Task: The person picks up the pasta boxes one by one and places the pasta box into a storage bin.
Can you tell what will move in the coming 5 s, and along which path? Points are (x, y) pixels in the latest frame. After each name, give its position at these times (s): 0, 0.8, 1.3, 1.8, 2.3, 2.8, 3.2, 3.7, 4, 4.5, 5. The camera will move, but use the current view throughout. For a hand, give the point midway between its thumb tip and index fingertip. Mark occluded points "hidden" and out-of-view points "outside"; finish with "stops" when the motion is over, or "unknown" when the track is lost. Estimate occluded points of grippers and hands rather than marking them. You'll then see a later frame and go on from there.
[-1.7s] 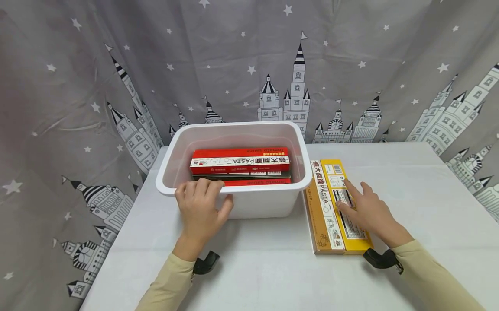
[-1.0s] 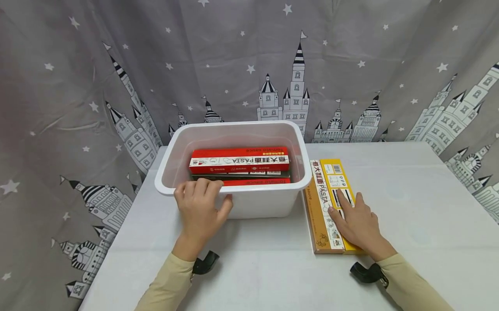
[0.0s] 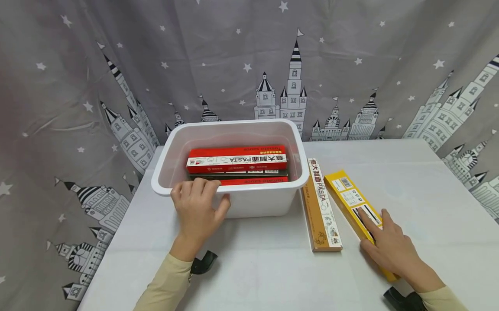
yellow pasta box: (363, 218) (372, 220) (372, 220) (376, 207) (373, 160) (343, 125) (305, 119) (255, 140) (235, 154) (229, 164) (230, 167)
right hand: (351, 222) (354, 226) (354, 225) (359, 210) (360, 166) (333, 134) (295, 126) (245, 148) (229, 163) (219, 176) (218, 179)

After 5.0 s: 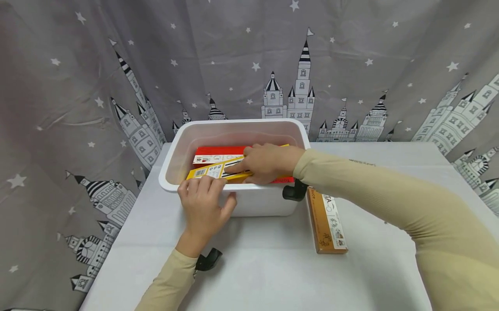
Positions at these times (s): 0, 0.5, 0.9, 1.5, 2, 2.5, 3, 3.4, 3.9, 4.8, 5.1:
yellow pasta box: (238, 166) (239, 167) (241, 174) stops
brown and white pasta box: (326, 205) (326, 205) (326, 205) (326, 205) (326, 205) (326, 205) (326, 205) (326, 205) (326, 204) (328, 207) (340, 206)
right hand: (225, 178) (227, 178) (233, 176) (238, 176) (253, 169) (293, 152) (321, 164) (316, 181) (305, 195) (312, 203) (324, 206)

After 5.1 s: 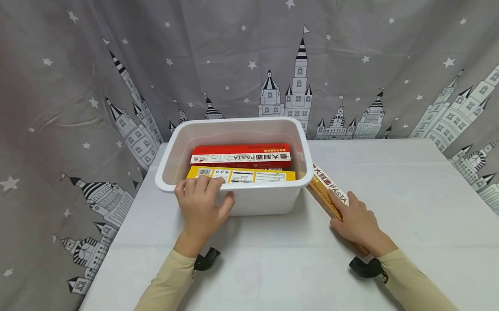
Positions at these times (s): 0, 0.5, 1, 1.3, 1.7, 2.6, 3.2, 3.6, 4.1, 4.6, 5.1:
brown and white pasta box: (338, 204) (352, 209) (361, 215) (361, 216) (362, 215) (369, 143) (300, 121) (264, 128) (242, 145) (237, 148) (237, 155)
right hand: (322, 205) (335, 210) (339, 215) (341, 215) (342, 214) (346, 145) (283, 126) (248, 135) (222, 152) (219, 155) (220, 162)

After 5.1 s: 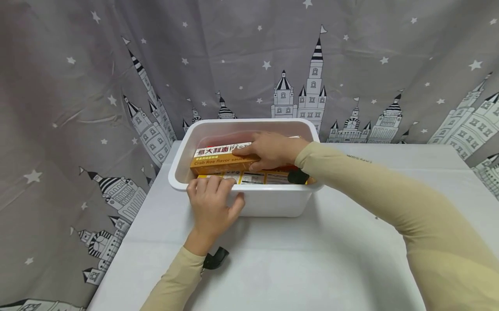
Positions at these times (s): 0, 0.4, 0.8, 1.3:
right hand: (232, 162) (236, 165) (246, 164) (273, 146)

